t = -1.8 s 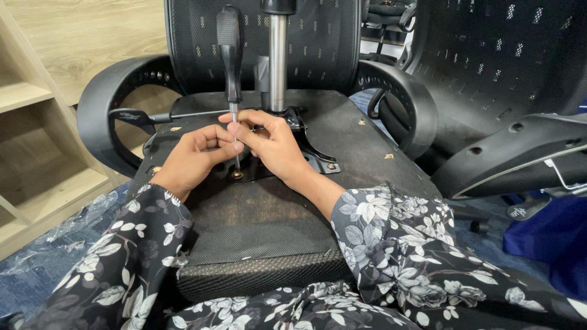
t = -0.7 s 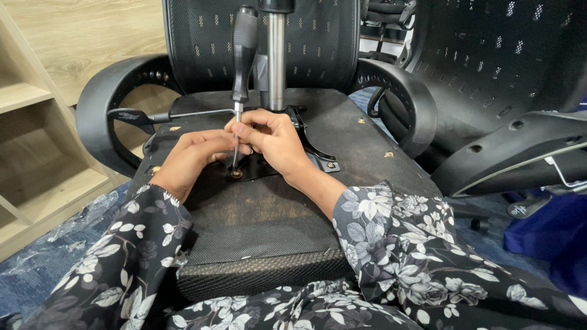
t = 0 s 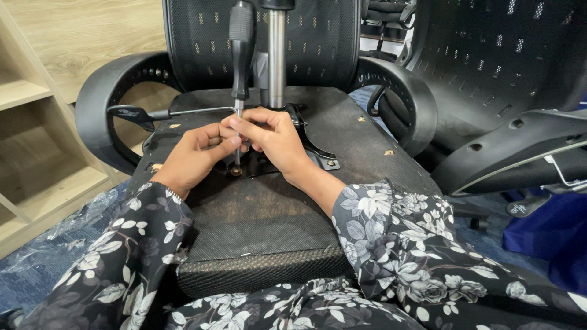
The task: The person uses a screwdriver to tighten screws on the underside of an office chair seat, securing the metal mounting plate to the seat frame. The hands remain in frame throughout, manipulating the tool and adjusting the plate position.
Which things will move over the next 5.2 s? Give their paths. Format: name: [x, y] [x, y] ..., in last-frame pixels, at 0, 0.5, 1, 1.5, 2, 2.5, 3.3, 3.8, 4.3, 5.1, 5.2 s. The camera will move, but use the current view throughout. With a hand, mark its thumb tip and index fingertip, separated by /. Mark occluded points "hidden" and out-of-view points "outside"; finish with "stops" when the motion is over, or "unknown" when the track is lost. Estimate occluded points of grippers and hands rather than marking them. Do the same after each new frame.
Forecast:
black-handled flathead screwdriver: [240, 91] [248, 93] [247, 92] [242, 89] [246, 90] [249, 91] [235, 88] [227, 87] [237, 86] stops
right hand: [234, 120]/[227, 124] [232, 122]/[245, 125] [235, 120]/[237, 125] [237, 119]/[227, 117] [233, 124]/[225, 118] [234, 122]/[223, 116] [236, 119]/[222, 103] [227, 126]/[217, 112] [234, 119]/[223, 120] stops

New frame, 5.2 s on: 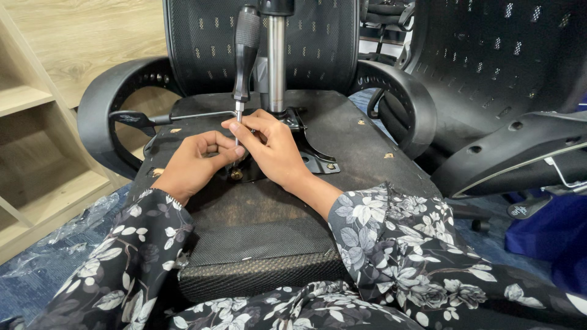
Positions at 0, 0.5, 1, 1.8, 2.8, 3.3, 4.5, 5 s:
black-handled flathead screwdriver: [241, 93] [233, 93] [236, 91] [239, 92] [242, 92] [247, 93] [220, 94] [203, 103]
left hand: [238, 151]/[238, 152] [241, 154]/[241, 144] [232, 141]/[245, 146] [236, 147]/[237, 149] [236, 145]/[248, 150] [240, 148]/[242, 151] [241, 154]/[235, 149] [236, 154]/[243, 145]
right hand: [233, 126]/[225, 125] [231, 131]/[223, 125] [234, 127]/[223, 124] [234, 136]/[224, 125] [235, 125]/[223, 125] [242, 123]/[224, 120] [224, 136]/[232, 137] [236, 132]/[228, 135]

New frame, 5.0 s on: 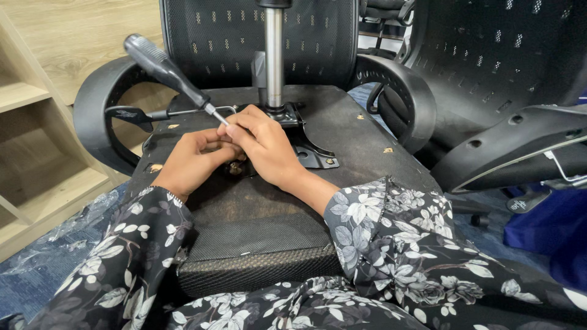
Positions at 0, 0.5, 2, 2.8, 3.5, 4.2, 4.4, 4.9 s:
black-handled flathead screwdriver: [198, 98] [230, 79] [296, 87] [301, 90] [293, 91] [267, 87] [261, 87] [274, 95]
left hand: [233, 150]/[240, 141] [239, 167]/[248, 153] [249, 169]/[235, 161] [245, 170]/[241, 157] [238, 171]/[235, 145] [244, 166]/[237, 160] [246, 166]/[233, 164] [244, 175]/[231, 166]
right hand: [232, 128]/[224, 131] [252, 110]/[248, 118] [277, 91]/[266, 104] [281, 89]/[269, 104] [261, 107]/[260, 100] [243, 118]/[245, 111] [239, 119]/[241, 115] [248, 115]/[244, 121]

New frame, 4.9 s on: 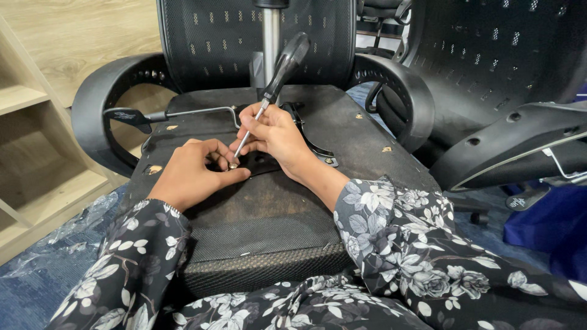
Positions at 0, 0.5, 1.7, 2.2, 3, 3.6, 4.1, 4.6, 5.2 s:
black-handled flathead screwdriver: [271, 94] [272, 92] [267, 93] [269, 92] [266, 92] [281, 85] [280, 86] [283, 87] [264, 103]
brass screw: [234, 165] [233, 165] [236, 166] [236, 166] [234, 167] [234, 167] [227, 152] [231, 163] [209, 144]
left hand: [242, 174]/[229, 166] [236, 172]/[228, 168] [230, 168]/[233, 150] [232, 167]/[235, 157] [228, 162]/[233, 159] [231, 174]/[234, 165] [229, 162]/[230, 154] [231, 170]/[236, 160] [214, 150]/[215, 142]
right hand: [245, 114]/[242, 120] [249, 111]/[243, 114] [242, 116]/[241, 118] [245, 116]/[242, 118] [242, 118]/[240, 121] [260, 104]/[256, 109] [261, 104]/[255, 109] [261, 106]/[255, 110] [238, 124]/[235, 131]

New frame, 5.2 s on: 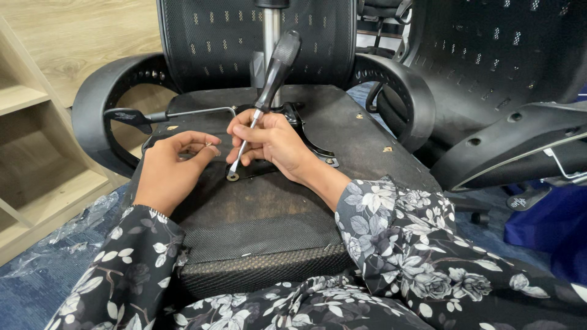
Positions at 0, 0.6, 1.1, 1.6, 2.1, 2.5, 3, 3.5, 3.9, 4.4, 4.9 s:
black-handled flathead screwdriver: [263, 103] [266, 101] [270, 99] [279, 95] [282, 94] [293, 91] stops
brass screw: [207, 145] [214, 147] [219, 150] [203, 158] [211, 160] [216, 165] [212, 164] [212, 165] [213, 162] [228, 152] [229, 161]
brass washer: [233, 177] [235, 171] [236, 171] [235, 163] [235, 164] [238, 170] stops
left hand: [212, 151]/[214, 142] [218, 153]/[219, 142] [221, 157]/[223, 146] [220, 154]/[229, 144] [230, 159]/[226, 155] [234, 165]/[233, 162] [233, 170]/[230, 167] [233, 174]/[232, 167] [228, 165]/[229, 161] [231, 158]/[231, 147] [229, 168]/[230, 156]
right hand: [237, 125]/[234, 132] [241, 124]/[239, 131] [242, 119]/[239, 126] [249, 112]/[244, 118] [252, 110]/[247, 116] [261, 105]/[256, 112] stops

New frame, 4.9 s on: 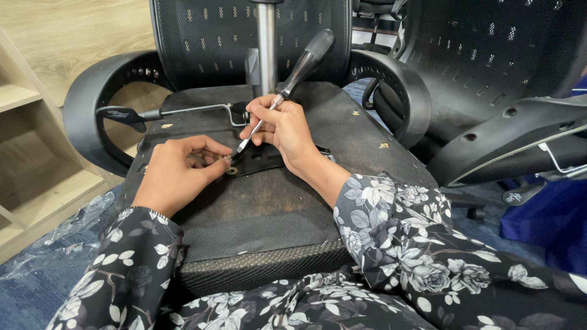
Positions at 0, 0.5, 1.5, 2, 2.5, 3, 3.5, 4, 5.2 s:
black-handled flathead screwdriver: [285, 90] [285, 89] [278, 91] [267, 86] [261, 89] [254, 87] [231, 86] [218, 86] [222, 86]
left hand: [226, 165]/[226, 154] [228, 168]/[228, 159] [226, 166]/[226, 158] [222, 148]/[226, 141] [224, 153]/[227, 144] [224, 154]/[227, 148] [223, 151]/[226, 144] [224, 149]/[226, 132] [230, 151]/[222, 150]
right hand: [256, 104]/[250, 110] [256, 103]/[250, 110] [250, 107]/[244, 113] [242, 107]/[236, 112] [237, 111]/[231, 115] [231, 118]/[222, 103] [220, 126]/[219, 79] [216, 124]/[221, 69] [216, 101]/[215, 77]

